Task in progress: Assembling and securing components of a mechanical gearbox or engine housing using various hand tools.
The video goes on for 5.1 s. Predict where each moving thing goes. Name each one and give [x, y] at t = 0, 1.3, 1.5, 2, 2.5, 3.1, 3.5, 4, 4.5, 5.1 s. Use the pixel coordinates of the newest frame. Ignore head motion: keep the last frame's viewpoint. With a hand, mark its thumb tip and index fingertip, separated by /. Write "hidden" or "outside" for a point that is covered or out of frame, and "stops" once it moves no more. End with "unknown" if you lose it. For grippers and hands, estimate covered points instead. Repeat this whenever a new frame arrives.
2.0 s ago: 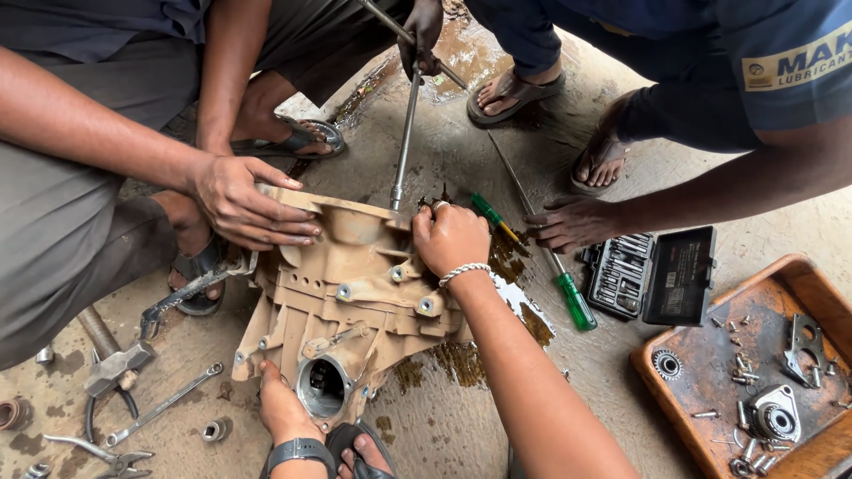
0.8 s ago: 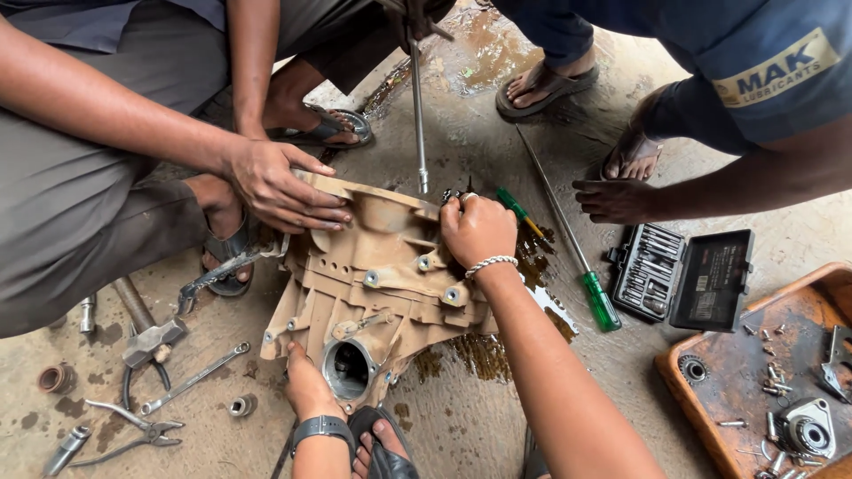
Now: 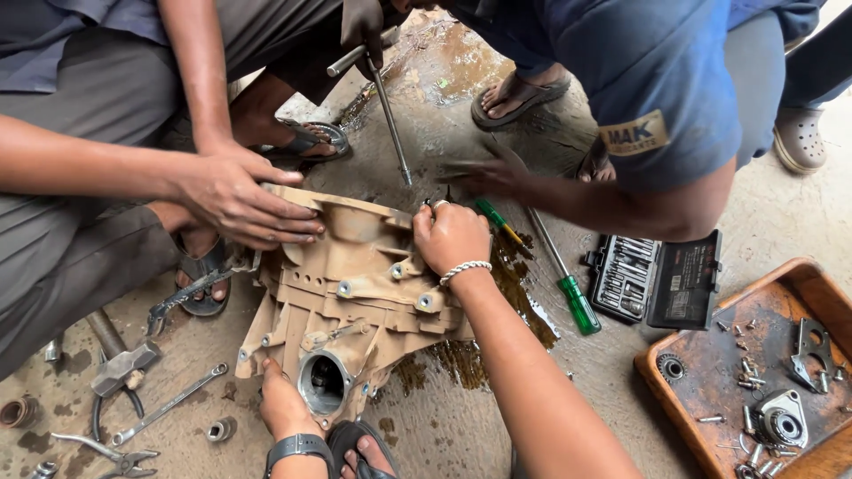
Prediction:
tan metal gearbox housing: [355, 295] [358, 288] [366, 269] [412, 241] [402, 230] [410, 247] [401, 251] [413, 240] [420, 271] [401, 283]
left hand: [264, 367]/[291, 371] [265, 357]/[259, 366] [283, 335]/[259, 354] [349, 308]/[298, 298] [299, 325]/[340, 360] [313, 321]/[327, 314] [314, 321]/[348, 302] [343, 293]/[368, 274] [341, 308]/[370, 279] [307, 311]/[341, 286]
right hand: [424, 208]/[435, 225] [420, 234]/[452, 209] [451, 288]/[466, 252] [524, 230]/[526, 234] [557, 270]/[561, 266] [504, 250]/[511, 247] [477, 267]/[493, 246] [451, 209]/[486, 215] [454, 163]/[495, 185] [399, 184]/[448, 203]

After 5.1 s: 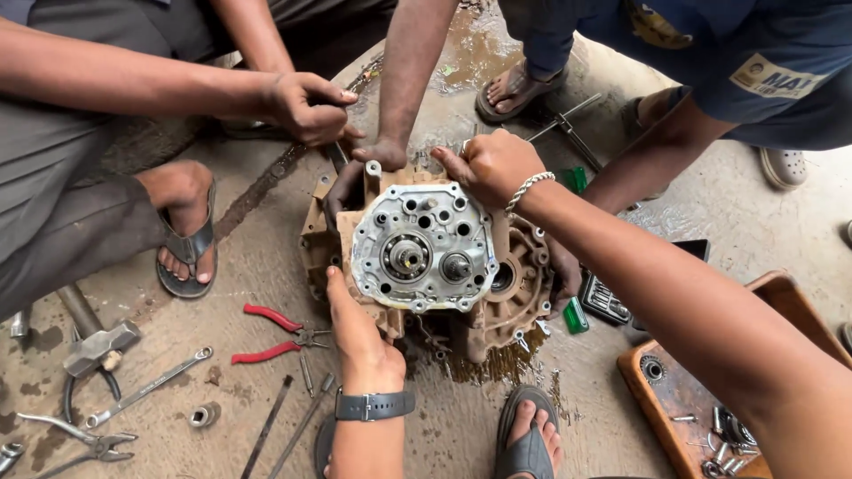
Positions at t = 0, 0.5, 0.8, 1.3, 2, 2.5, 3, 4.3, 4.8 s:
tan metal gearbox housing: [423, 253] [421, 240] [418, 239] [424, 221] stops
left hand: [330, 272]/[360, 251] [332, 251]/[357, 247] [338, 253]/[360, 249] [333, 313]/[349, 313] [340, 320]/[353, 330] [342, 328]/[353, 334] [336, 310]/[348, 315] [320, 257]/[332, 257] [391, 137]/[369, 120]
right hand: [433, 154]/[475, 179] [434, 134]/[467, 154] [440, 134]/[459, 140] [498, 170]/[509, 147] [545, 348]/[557, 293] [499, 324]/[520, 291] [531, 344]/[545, 288] [554, 340]/[570, 309] [563, 300]/[560, 265]

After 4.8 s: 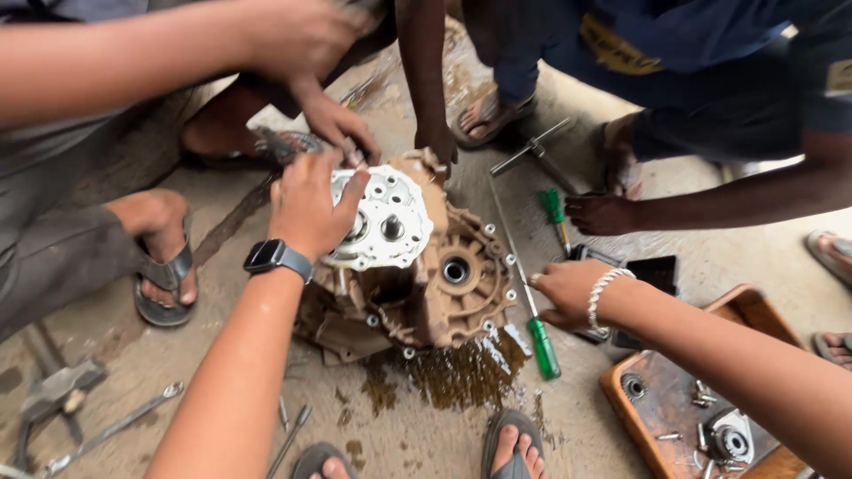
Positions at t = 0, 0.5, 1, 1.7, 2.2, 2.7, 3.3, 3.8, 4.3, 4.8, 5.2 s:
left hand: [358, 175]/[337, 158] [390, 201]/[361, 160] [361, 254]/[339, 165] [319, 306]/[316, 222] [315, 304]/[313, 223] [375, 301]/[379, 229] [362, 260]/[377, 236] [362, 265]/[380, 239] [363, 266]/[380, 239] [365, 266]/[385, 238] [343, 296]/[353, 240]
right hand: [540, 319]/[536, 285] [529, 376]/[509, 304] [534, 361]/[508, 292] [555, 379]/[545, 343] [550, 393]/[548, 362] [550, 389]/[546, 357] [550, 393]/[548, 364] [505, 311]/[500, 283] [452, 250]/[412, 220] [450, 246]/[408, 219] [531, 257]/[489, 216]

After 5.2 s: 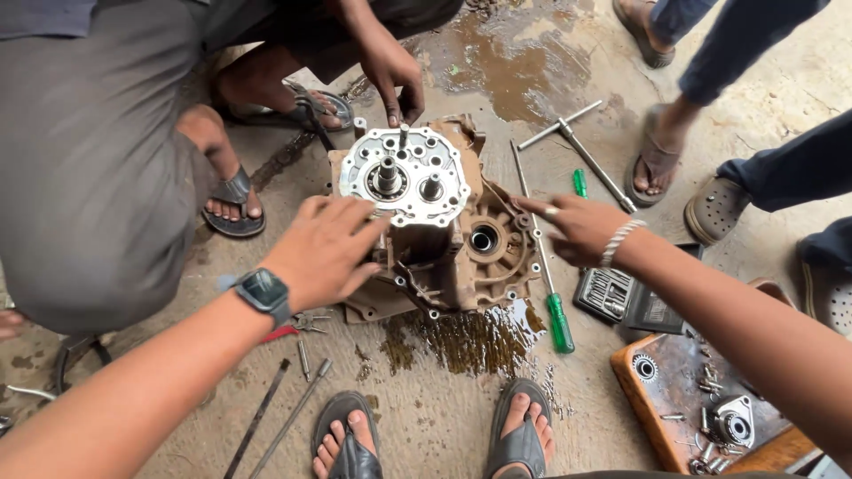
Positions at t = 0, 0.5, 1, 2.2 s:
left hand: [373, 268]/[386, 213] [353, 260]/[368, 200] [343, 225]/[368, 199] [382, 223]/[386, 202]
right hand: [553, 242]/[513, 200] [567, 280]/[560, 256] [563, 291]/[555, 265] [551, 296]/[543, 269]

